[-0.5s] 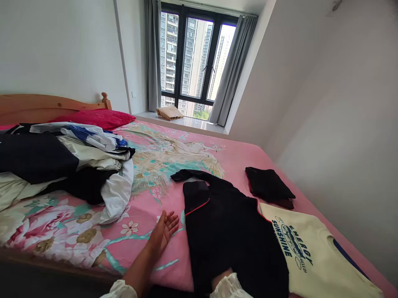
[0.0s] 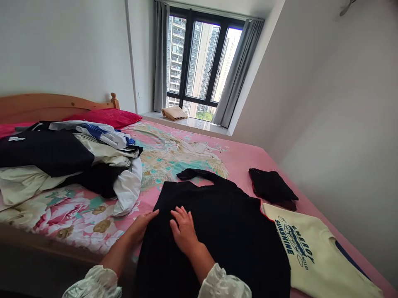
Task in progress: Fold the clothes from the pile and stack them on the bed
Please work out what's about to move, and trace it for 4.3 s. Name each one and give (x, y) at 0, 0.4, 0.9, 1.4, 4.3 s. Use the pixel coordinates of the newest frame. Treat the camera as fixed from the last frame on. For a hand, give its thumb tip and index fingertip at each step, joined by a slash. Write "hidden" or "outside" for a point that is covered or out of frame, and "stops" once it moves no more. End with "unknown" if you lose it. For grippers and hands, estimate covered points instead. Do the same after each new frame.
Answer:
black long-sleeved shirt with red collar trim: (211, 236) (205, 234) (203, 226) (194, 217) (206, 227)
right hand: (172, 221)/(170, 212) (243, 235)/(253, 228) (237, 200)/(234, 199) (217, 178)/(220, 176) outside

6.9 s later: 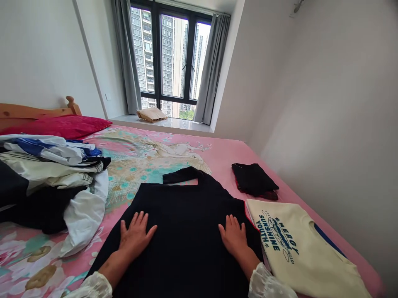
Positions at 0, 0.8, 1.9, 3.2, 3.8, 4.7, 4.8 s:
black long-sleeved shirt with red collar trim: (183, 232) (180, 221) (176, 218) (168, 216) (173, 215) (180, 219) (181, 218)
left hand: (154, 227)/(149, 214) (147, 186)/(144, 183) (146, 183)/(146, 182) (146, 181)/(145, 181) (161, 196)/(165, 187) stops
right hand: (220, 225)/(226, 216) (203, 195)/(211, 189) (198, 156)/(203, 153) (172, 185)/(174, 186) (182, 207)/(180, 198) (213, 189)/(217, 184) (209, 199)/(213, 191)

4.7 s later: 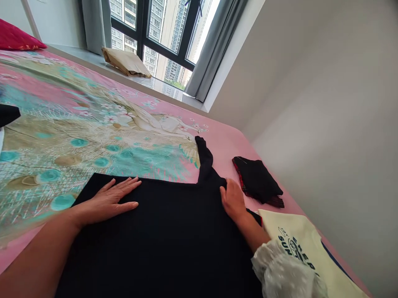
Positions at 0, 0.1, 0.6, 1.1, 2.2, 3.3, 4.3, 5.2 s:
black long-sleeved shirt with red collar trim: (165, 244) (168, 242) (175, 244) (178, 288) outside outside outside outside
left hand: (136, 202)/(141, 181) (136, 202)/(142, 181) (137, 200)/(142, 180) (182, 256)/(181, 221) outside unknown
right hand: (219, 192)/(223, 184) (213, 208)/(217, 194) (222, 243)/(229, 220) (237, 273)/(244, 244) outside unknown

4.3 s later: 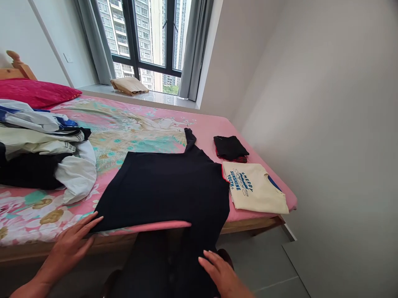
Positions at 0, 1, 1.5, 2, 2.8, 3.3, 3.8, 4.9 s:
black long-sleeved shirt with red collar trim: (173, 187) (174, 183) (170, 174) (169, 178) (170, 179) (172, 179) (174, 177) (170, 180)
left hand: (94, 235)/(103, 217) (95, 212)/(102, 209) (110, 193)/(115, 188) (108, 189)/(104, 197) (130, 199)/(132, 188) (134, 200)/(138, 191) (120, 193)/(117, 189) (140, 214)/(143, 197)
right hand: (224, 297)/(200, 259) (224, 221)/(220, 224) (223, 179)/(224, 180) (224, 193)/(223, 198) (208, 193)/(207, 189) (168, 211)/(169, 197) (149, 194)/(152, 188) (153, 213)/(158, 196)

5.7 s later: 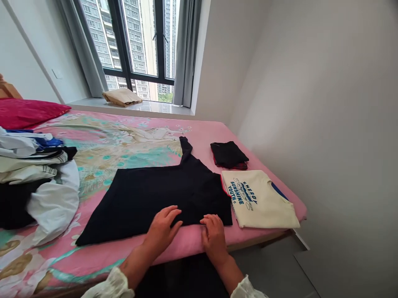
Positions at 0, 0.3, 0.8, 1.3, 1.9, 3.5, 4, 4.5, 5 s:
black long-sleeved shirt with red collar trim: (167, 199) (161, 199) (179, 199) (169, 205) (169, 202) (158, 208) (158, 203) (156, 199) (161, 198)
left hand: (178, 220)/(180, 211) (199, 206)/(202, 199) (184, 162)/(187, 160) (165, 162)/(173, 161) (125, 167)/(134, 168) (129, 207)/(125, 208) (95, 231)/(104, 218) (103, 212)/(101, 212) (107, 214)/(106, 212)
right hand: (207, 228)/(202, 222) (203, 233)/(200, 222) (193, 238)/(187, 227) (205, 214)/(200, 209) (184, 237)/(184, 217) (162, 243)/(176, 215) (197, 198)/(197, 193) (220, 157)/(223, 149) (191, 174)/(193, 165)

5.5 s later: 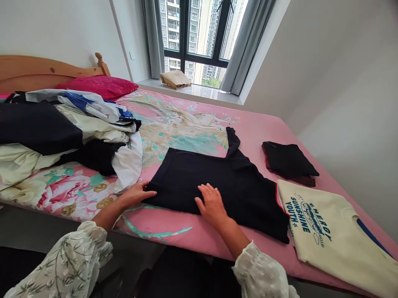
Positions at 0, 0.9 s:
left hand: (158, 193)/(157, 187) (184, 213)/(185, 198)
right hand: (197, 201)/(197, 191) (241, 228)/(238, 214)

